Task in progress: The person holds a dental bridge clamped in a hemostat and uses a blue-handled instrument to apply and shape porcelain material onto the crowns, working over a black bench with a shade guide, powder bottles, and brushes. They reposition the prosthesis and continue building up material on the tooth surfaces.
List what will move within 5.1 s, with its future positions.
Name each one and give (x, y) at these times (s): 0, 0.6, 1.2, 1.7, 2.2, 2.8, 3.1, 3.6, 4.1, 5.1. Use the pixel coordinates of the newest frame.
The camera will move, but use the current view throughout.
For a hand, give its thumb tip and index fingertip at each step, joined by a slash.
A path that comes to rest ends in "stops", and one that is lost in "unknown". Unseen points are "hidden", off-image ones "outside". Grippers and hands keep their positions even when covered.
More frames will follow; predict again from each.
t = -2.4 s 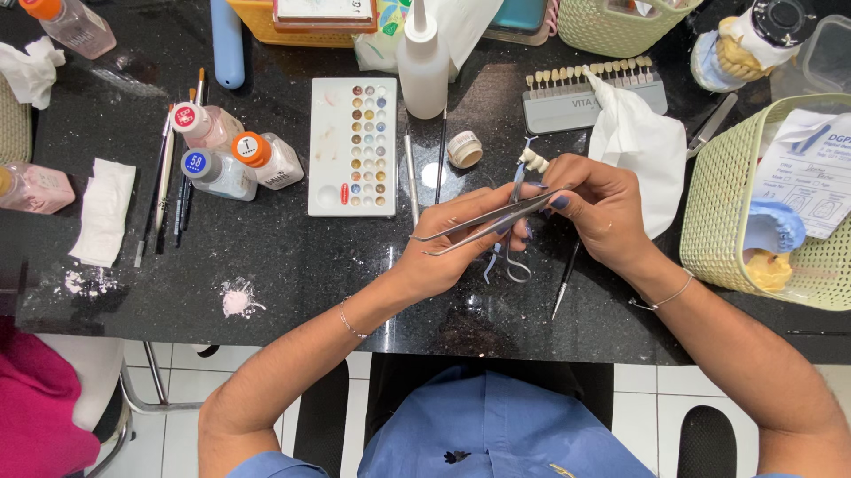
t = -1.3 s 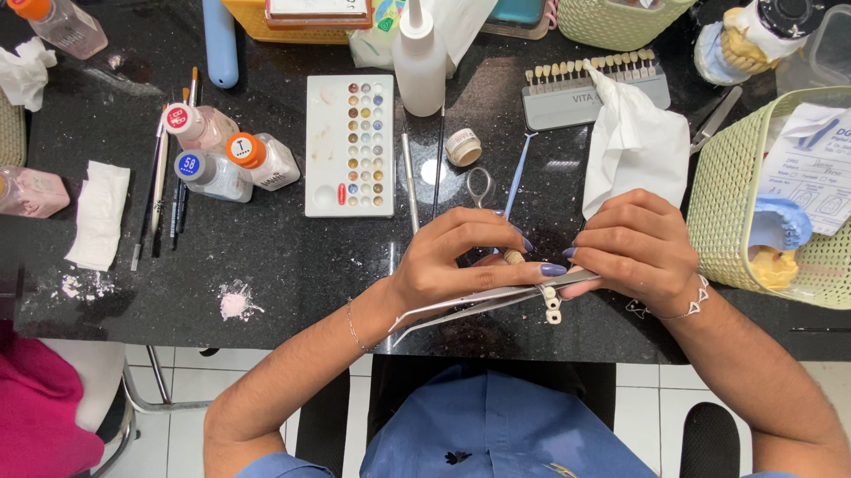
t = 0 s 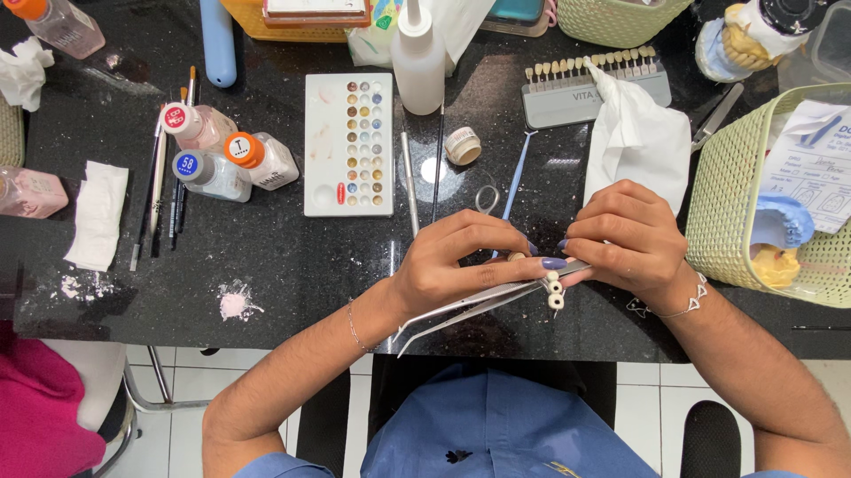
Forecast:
steel hemostat clamp: (505, 242) (526, 255) (519, 259) (473, 252) (457, 256) (459, 253) (449, 248) (475, 256) (508, 265) (498, 251)
white three-tooth dental bridge: (555, 291) (545, 229) (521, 228) (444, 230) (437, 197) (445, 190) (428, 182) (481, 208) (508, 311) (501, 319)
angled steel tweezers: (495, 297) (491, 277) (491, 284) (678, 113) (520, 194) (485, 207) (488, 199) stops
blue-handled dental instrument: (512, 193) (512, 193) (512, 193) (512, 193) (512, 193) (512, 193) (514, 198) (537, 211) (708, 227) (677, 229)
left hand: (524, 279)/(542, 269) (516, 269)/(530, 246) (517, 276)/(525, 248) (487, 266)/(475, 243) (456, 262)/(448, 231) (460, 260)/(457, 225) (448, 252)/(442, 215) (476, 263)/(476, 239) (507, 270)/(508, 271) (500, 265)/(504, 265)
right hand: (550, 282)/(571, 245) (549, 273)/(571, 239) (563, 291)/(582, 250) (661, 198)/(667, 223) (519, 244)/(545, 256) (514, 274)/(504, 267) (537, 242)/(517, 227) (534, 243)/(526, 224) (817, 319)/(737, 227) (724, 258)/(707, 248)

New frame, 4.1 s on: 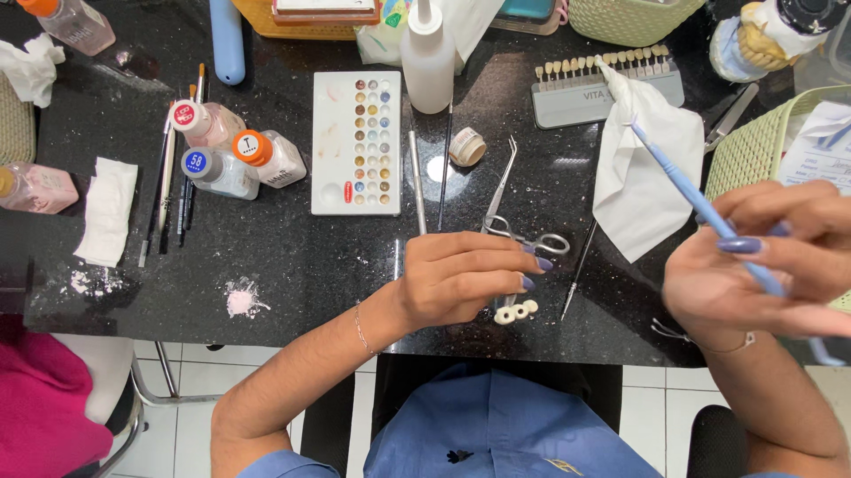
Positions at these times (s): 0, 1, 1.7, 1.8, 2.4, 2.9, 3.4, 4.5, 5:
white three-tooth dental bridge: (516, 312) (508, 320) (525, 334) stops
blue-handled dental instrument: (725, 231) (697, 239) (665, 293) (664, 293) (661, 289) (660, 284) stops
left hand: (515, 270)/(516, 272) (508, 265)/(512, 265) (514, 276)/(528, 285) stops
right hand: (832, 326)/(750, 230) (737, 262)/(719, 251) (727, 317)/(699, 316) (720, 315)/(689, 313) (708, 311)/(679, 312) (709, 306)/(680, 308) stops

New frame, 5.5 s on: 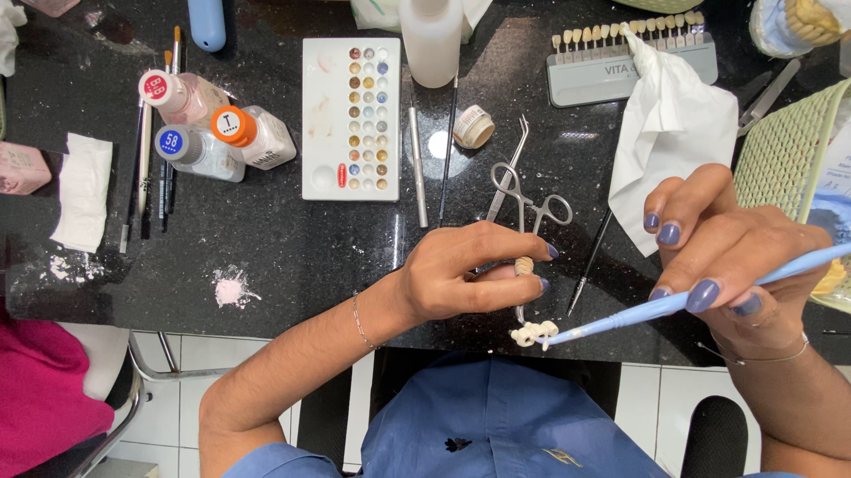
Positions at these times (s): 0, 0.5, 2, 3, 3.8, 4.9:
steel hemostat clamp: (524, 254) (523, 254) (483, 264) (506, 243) (509, 249) (509, 251)
white three-tooth dental bridge: (535, 333) (533, 336) (535, 370) (553, 219) (549, 163) (551, 167)
blue-handled dental instrument: (697, 297) (699, 283) (722, 320) (742, 245) (700, 227) (696, 233)
left hand: (522, 272)/(539, 282) (524, 273)/(538, 282) (514, 269)/(534, 282) (529, 253)/(527, 213) (529, 241)/(542, 221) (531, 245)/(543, 225)
right hand: (732, 306)/(702, 303) (751, 291)/(710, 290) (788, 313)/(745, 326) (795, 289)/(766, 265) (707, 255)/(709, 234) (684, 246)/(698, 228)

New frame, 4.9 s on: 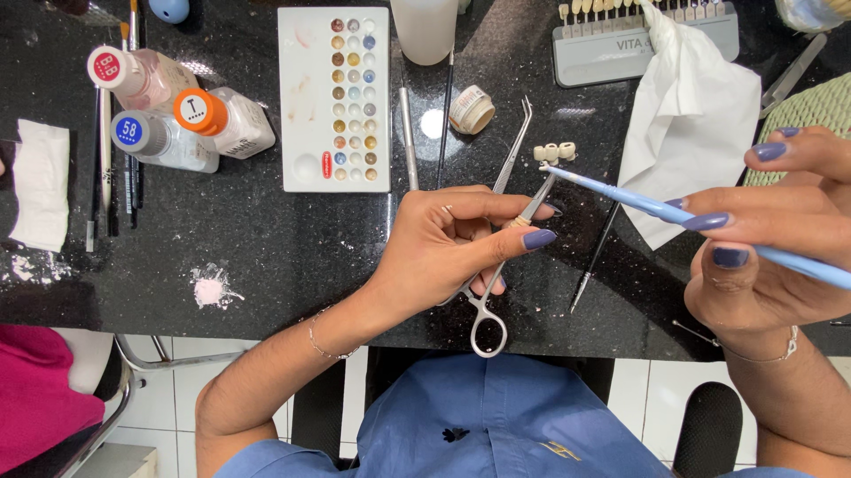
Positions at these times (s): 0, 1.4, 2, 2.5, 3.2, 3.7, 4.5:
right hand: (696, 240)/(711, 220) (728, 250)/(723, 232) (726, 249)/(725, 229) (711, 247)/(720, 229) (725, 252)/(720, 233) stops

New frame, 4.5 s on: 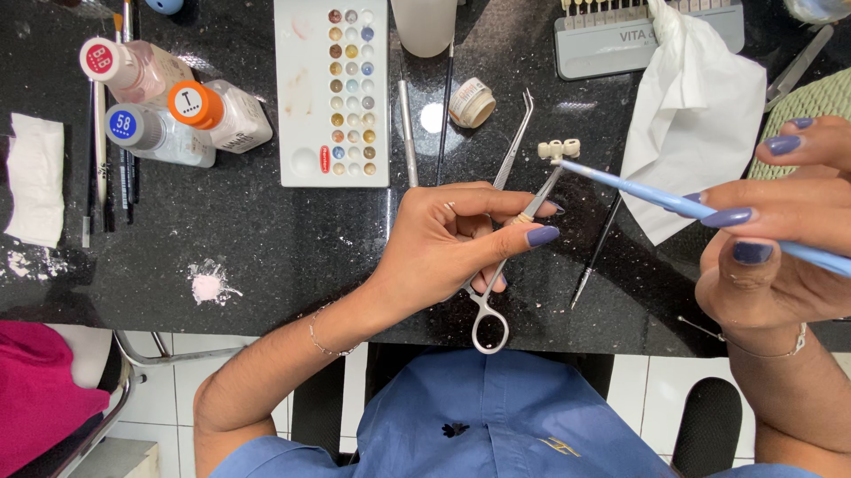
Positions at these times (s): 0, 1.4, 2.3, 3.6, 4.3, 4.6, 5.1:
steel hemostat clamp: (509, 239) (511, 240) (511, 239) (530, 254) stops
white three-tooth dental bridge: (558, 149) (561, 149) (560, 149) (564, 180) stops
blue-handled dental instrument: (718, 218) (723, 215) (720, 214) (729, 200) (728, 188) (729, 188) (728, 195)
left hand: (534, 233)/(548, 212) (534, 234)/(549, 214) (537, 232)/(548, 212) (518, 263)/(543, 280) stops
right hand: (729, 242)/(724, 224) (744, 254)/(730, 225) (740, 246)/(728, 221) (812, 205)/(773, 215) (788, 199)/(766, 205) (788, 198)/(770, 204) (810, 207)/(758, 221)

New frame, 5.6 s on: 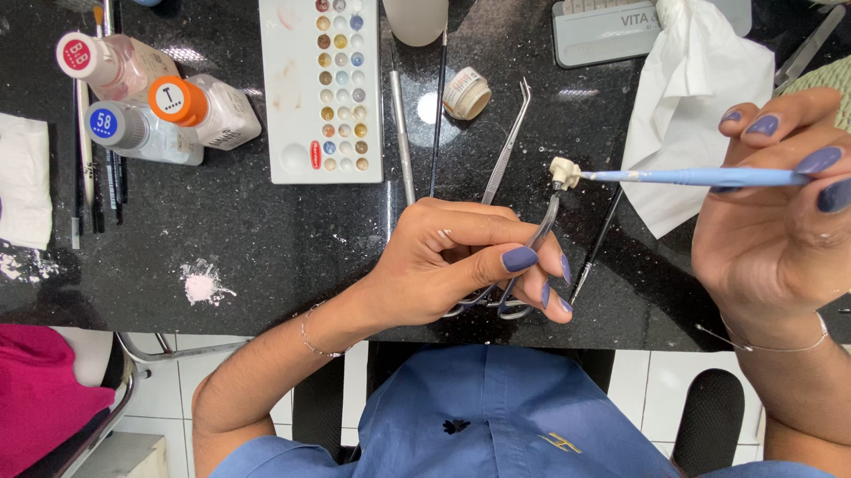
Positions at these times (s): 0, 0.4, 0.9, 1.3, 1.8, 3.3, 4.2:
steel hemostat clamp: (529, 250) (529, 249) (528, 249) (528, 249) (530, 252) (536, 267) (536, 266)
white three-tooth dental bridge: (565, 173) (563, 172) (563, 172) (562, 172) (570, 185) (572, 198) (574, 196)
blue-handled dental instrument: (734, 177) (732, 183) (733, 166) (734, 175) (749, 153) (717, 248) (718, 248)
right hand: (814, 190)/(770, 202) (813, 193)/(768, 205) (815, 183)/(766, 205) (818, 185)/(774, 203) (826, 182)/(766, 204) (791, 296)/(758, 275) (797, 293)/(759, 273)

